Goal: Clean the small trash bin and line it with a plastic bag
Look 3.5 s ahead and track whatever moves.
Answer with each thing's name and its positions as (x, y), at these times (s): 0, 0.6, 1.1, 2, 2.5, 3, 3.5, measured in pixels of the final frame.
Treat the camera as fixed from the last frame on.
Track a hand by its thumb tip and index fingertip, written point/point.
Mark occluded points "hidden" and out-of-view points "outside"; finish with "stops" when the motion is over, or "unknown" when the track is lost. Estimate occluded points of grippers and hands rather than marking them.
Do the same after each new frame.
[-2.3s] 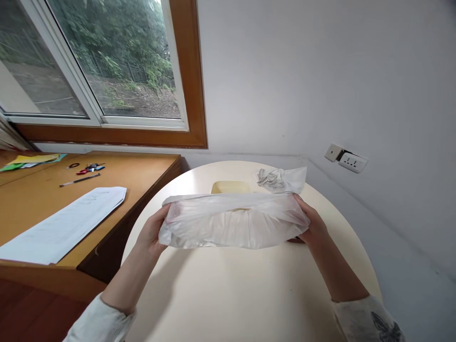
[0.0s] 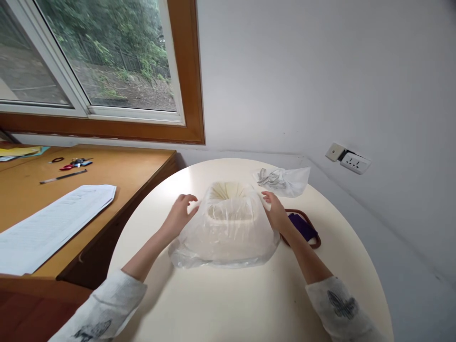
translucent white plastic liner bag: (228, 228) (230, 232) (230, 229) (231, 230) (230, 241) (229, 242) (227, 249)
small pale yellow trash bin: (231, 217) (231, 217) (231, 217) (235, 221) (238, 233) (235, 236) (231, 243)
right hand: (260, 204)/(262, 197) (256, 240)/(262, 246) (262, 241)/(262, 235) (243, 245)/(245, 201) (249, 265)/(250, 209) (255, 252)/(260, 196) (233, 217)/(229, 226)

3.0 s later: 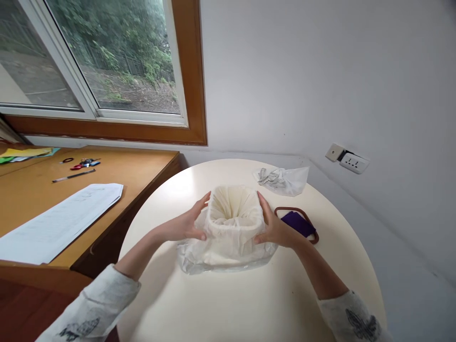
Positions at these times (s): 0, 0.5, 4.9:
small pale yellow trash bin: (234, 223) (232, 228) (250, 222)
right hand: (254, 242)/(259, 192) (233, 208)/(229, 217) (235, 221)/(231, 221)

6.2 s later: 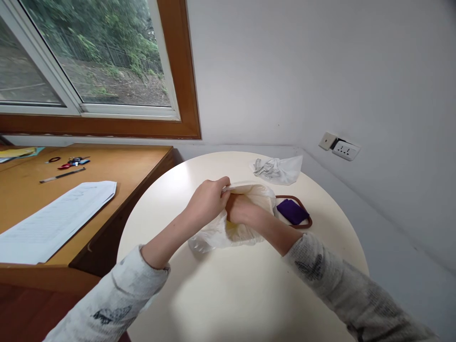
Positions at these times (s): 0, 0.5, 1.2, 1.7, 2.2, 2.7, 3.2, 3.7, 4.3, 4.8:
translucent white plastic liner bag: (229, 222) (230, 222) (229, 219) (231, 208) (229, 208) (226, 206) (225, 210) stops
small pale yellow trash bin: (246, 209) (247, 211) (243, 209) (234, 196) (232, 197) (227, 200) (226, 203) (222, 203) stops
purple cloth: (292, 212) (292, 212) (292, 212) (292, 212) (292, 212) (292, 212) (292, 212) (292, 212) (285, 204) (286, 203)
left hand: (227, 191)/(228, 195) (228, 192)/(228, 196) (228, 185)/(223, 191) (224, 170)/(215, 173) (210, 194)/(202, 170) (220, 209)/(204, 178) (224, 213)/(216, 188) (217, 208)/(197, 181) (218, 209)/(202, 185) (218, 210)/(203, 186)
right hand: (229, 211)/(222, 207) (238, 210)/(231, 206) (238, 217)/(236, 222) (289, 195)/(276, 193) (256, 213)/(266, 185) (242, 214)/(246, 192) (239, 218)/(244, 196) (272, 204)/(267, 199) (284, 209)/(283, 205) (287, 204)/(283, 201)

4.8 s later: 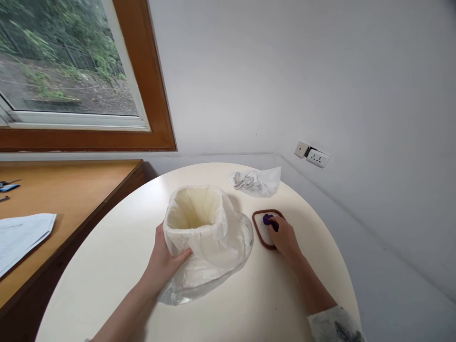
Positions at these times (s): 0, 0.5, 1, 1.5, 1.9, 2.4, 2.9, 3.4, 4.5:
translucent white plastic liner bag: (203, 244) (203, 245) (203, 244) (201, 248) (195, 264) (196, 253) (192, 247) stops
purple cloth: (270, 221) (308, 208) (303, 228) stops
brown bin rim ring: (271, 229) (271, 229) (271, 229) (268, 218) (255, 219) (256, 218) (231, 191) (190, 200) (195, 210)
left hand: (192, 245)/(172, 217) (192, 246)/(168, 215) (192, 248)/(167, 214) (190, 258)/(161, 215) (175, 247)/(180, 229) (219, 260)/(226, 244) (161, 193)/(172, 188) (164, 197)/(168, 182) (167, 207)/(176, 205)
right hand: (271, 224)/(267, 220) (307, 214)/(307, 208) (280, 237)/(276, 227) (269, 232)/(266, 231) (254, 240)/(250, 236) (254, 240)/(250, 233) (227, 214)/(221, 209) (175, 228)/(172, 227) (203, 217)/(201, 220)

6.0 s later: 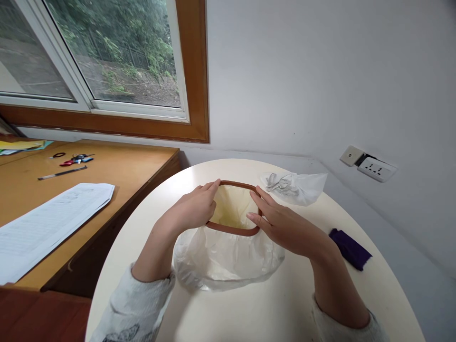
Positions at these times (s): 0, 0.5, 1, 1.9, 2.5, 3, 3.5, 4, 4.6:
translucent white plastic liner bag: (230, 242) (230, 242) (230, 245) (234, 257) (293, 231) (298, 226) (304, 225) (313, 227) (313, 227)
small pale yellow trash bin: (233, 229) (233, 229) (233, 230) (243, 238) (306, 217) (309, 214) (316, 215) (322, 217) (322, 217)
brown bin rim ring: (234, 207) (234, 207) (235, 210) (246, 216) (311, 194) (314, 191) (321, 192) (326, 193) (326, 193)
left hand: (211, 201)/(220, 181) (211, 203)/(219, 181) (212, 195)/(218, 189) (224, 194)/(220, 205) (226, 199)/(223, 193) (227, 201)/(223, 194) (226, 200)/(223, 193) (226, 205)/(224, 199) (218, 239)/(222, 228)
right hand: (253, 215)/(250, 197) (245, 232)/(249, 194) (252, 231)/(249, 202) (250, 247)/(257, 255) (321, 213)/(328, 229) (330, 212)/(330, 220) (342, 215)/(333, 221) (307, 205)/(288, 199) (253, 269)/(239, 249)

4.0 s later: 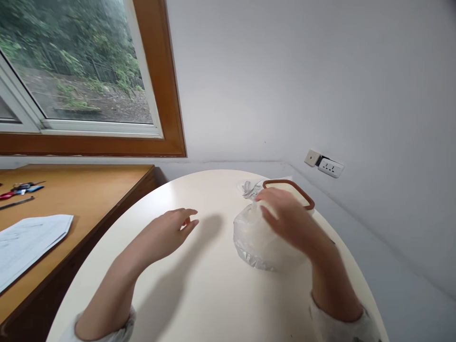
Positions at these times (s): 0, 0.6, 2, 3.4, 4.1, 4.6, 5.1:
left hand: (198, 220)/(198, 214) (194, 257)/(198, 244) (194, 256)/(187, 265) (200, 289)/(206, 271) unknown
right hand: (267, 209)/(253, 206) (230, 279)/(215, 262) (237, 279)/(236, 285) (239, 281)/(235, 282) unknown

